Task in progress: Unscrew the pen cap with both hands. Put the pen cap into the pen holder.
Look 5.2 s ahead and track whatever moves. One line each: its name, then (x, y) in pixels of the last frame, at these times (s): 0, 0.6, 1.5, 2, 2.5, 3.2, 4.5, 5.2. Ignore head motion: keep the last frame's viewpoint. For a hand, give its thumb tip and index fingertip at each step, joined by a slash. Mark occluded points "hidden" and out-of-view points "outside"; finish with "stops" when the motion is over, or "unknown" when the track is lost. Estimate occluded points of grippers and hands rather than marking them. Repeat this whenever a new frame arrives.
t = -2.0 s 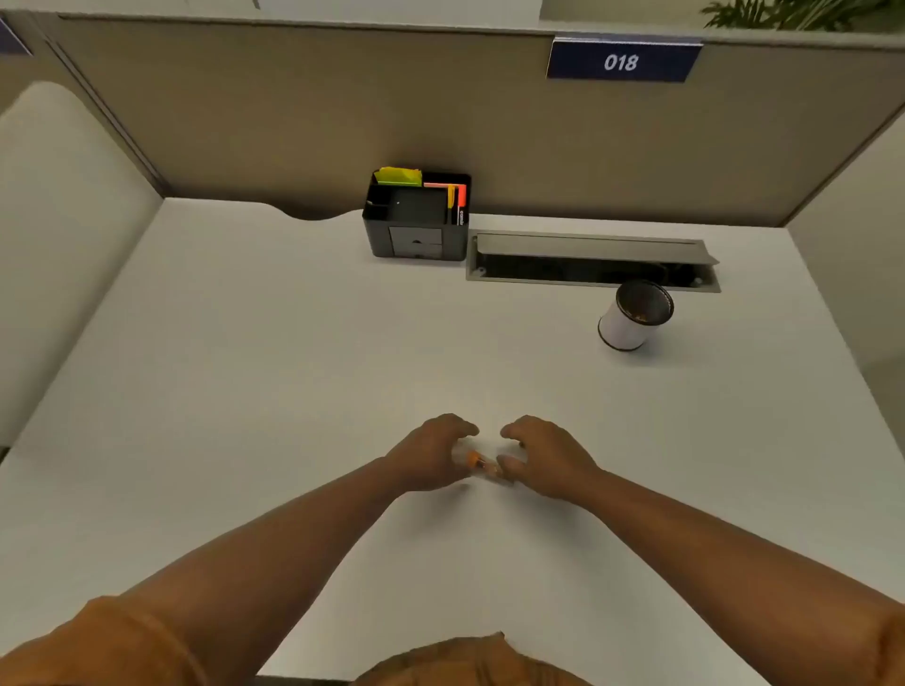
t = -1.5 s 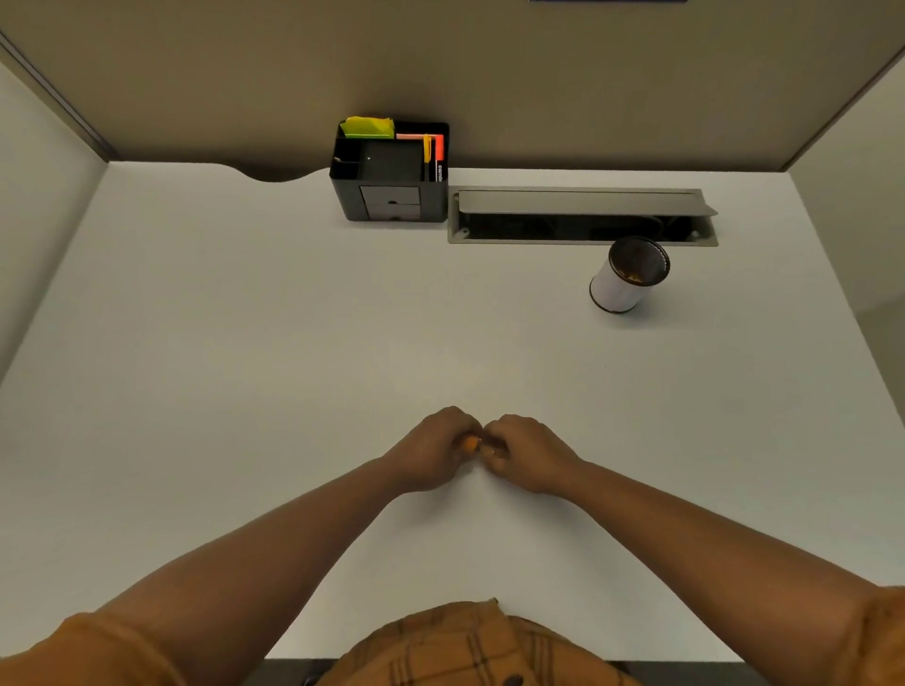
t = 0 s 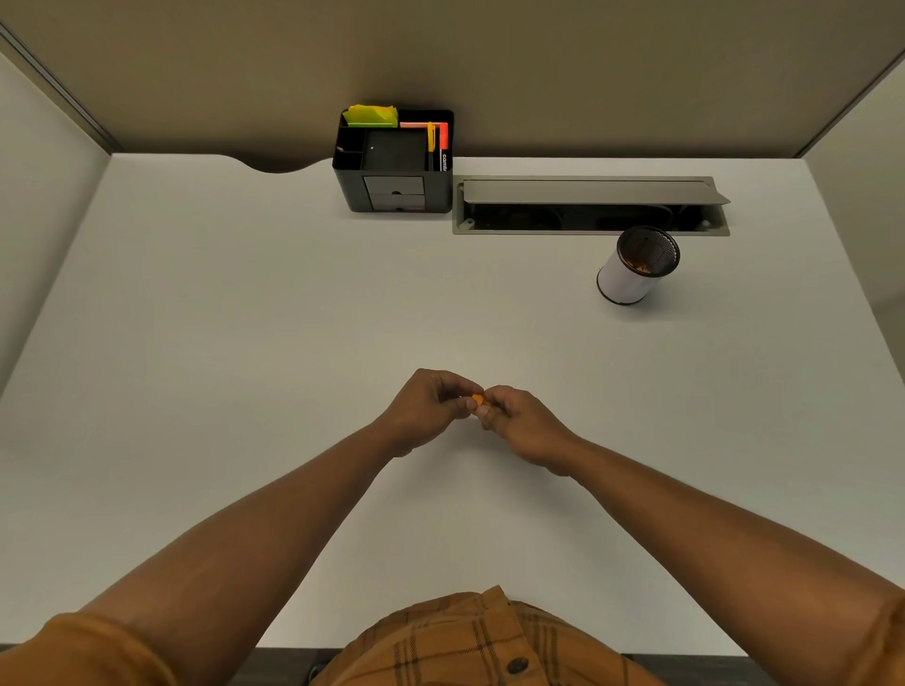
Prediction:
small orange cap: (478, 400) (478, 401) (475, 390) (473, 383) (473, 374) (491, 353) (500, 333) (500, 334)
clear plastic tube (pen body): hidden hidden hidden (484, 395) (498, 380) (639, 243) (658, 243) (647, 249)
left hand: (471, 405)/(483, 398) (471, 402)/(480, 397) (476, 373)/(458, 399) (472, 390)/(481, 375) (472, 387)/(471, 371) (492, 360)/(494, 352) (507, 343)/(501, 335) (507, 343)/(501, 336)
right hand: (476, 403)/(479, 416) (477, 407)/(480, 417) (475, 405)/(477, 408) (487, 403)/(484, 392) (504, 392)/(499, 377) (636, 252)/(642, 238) (659, 250)/(663, 226) (635, 254)/(645, 240)

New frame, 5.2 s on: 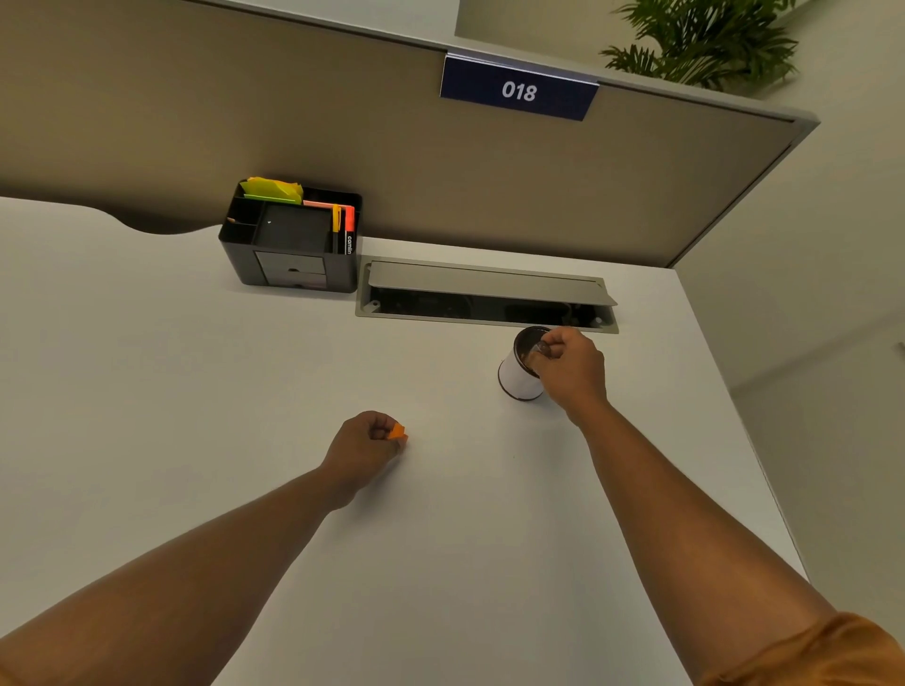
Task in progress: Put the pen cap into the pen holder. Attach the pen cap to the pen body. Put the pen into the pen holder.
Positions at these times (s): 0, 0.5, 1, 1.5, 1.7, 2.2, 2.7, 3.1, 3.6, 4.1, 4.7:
small orange cap: (396, 431) (397, 432) (404, 413) (398, 399) (363, 428) (341, 464) (338, 471) (339, 475) (330, 470) (331, 460) (330, 385)
clear plastic tube (pen body): (543, 349) (556, 345) (555, 354) (442, 403) (403, 425) (369, 458) (371, 462) (372, 466) (362, 469) (357, 478) (350, 400)
left hand: (403, 442)/(397, 434) (403, 442)/(399, 434) (405, 415)/(410, 409) (390, 408)/(390, 393) (360, 433)/(362, 416) (329, 459)/(339, 452) (336, 472)/(342, 450) (334, 478)/(340, 457) (324, 472)/(333, 454) (347, 476)/(341, 453) (325, 467)/(324, 435)
right hand: (532, 353)/(542, 340) (551, 348)/(559, 333) (576, 361)/(581, 347) (459, 404)/(456, 395) (423, 429)/(420, 416) (384, 476)/(381, 454) (390, 470)/(387, 464) (390, 468)/(384, 471) (375, 468)/(373, 483) (354, 499)/(363, 482) (346, 413)/(350, 392)

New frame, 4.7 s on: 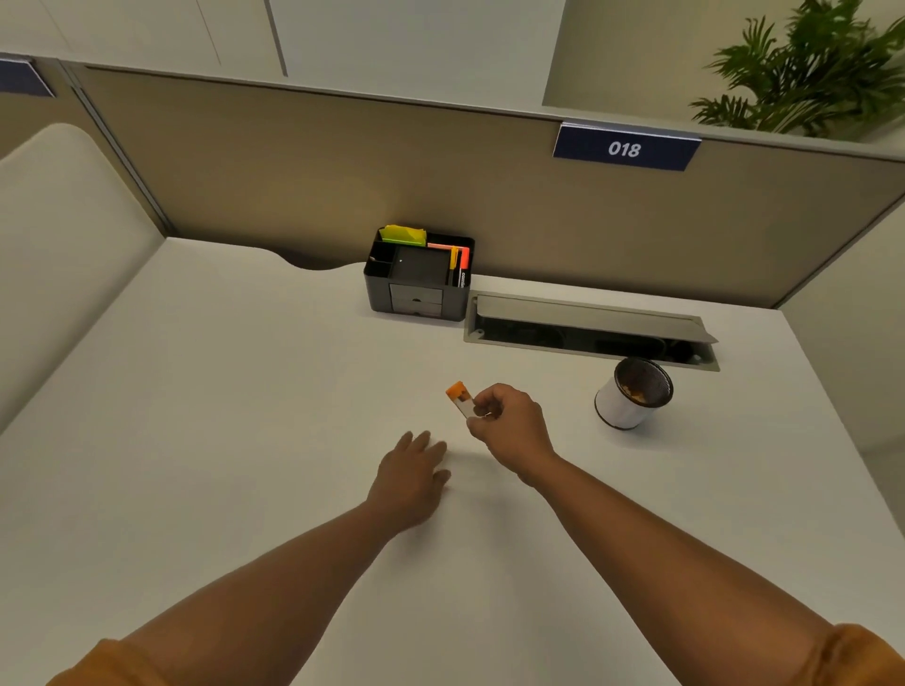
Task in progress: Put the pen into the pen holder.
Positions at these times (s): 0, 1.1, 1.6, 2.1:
small orange cap: (457, 390) (404, 260) stops
clear plastic tube (pen body): (468, 407) (421, 267) stops
left hand: (442, 465)/(439, 439) (420, 373)/(418, 350) (421, 373)/(419, 350) (423, 361)/(421, 328)
right hand: (465, 417)/(471, 398) (429, 270)/(425, 256) (433, 274)/(428, 250) (451, 290)/(449, 259)

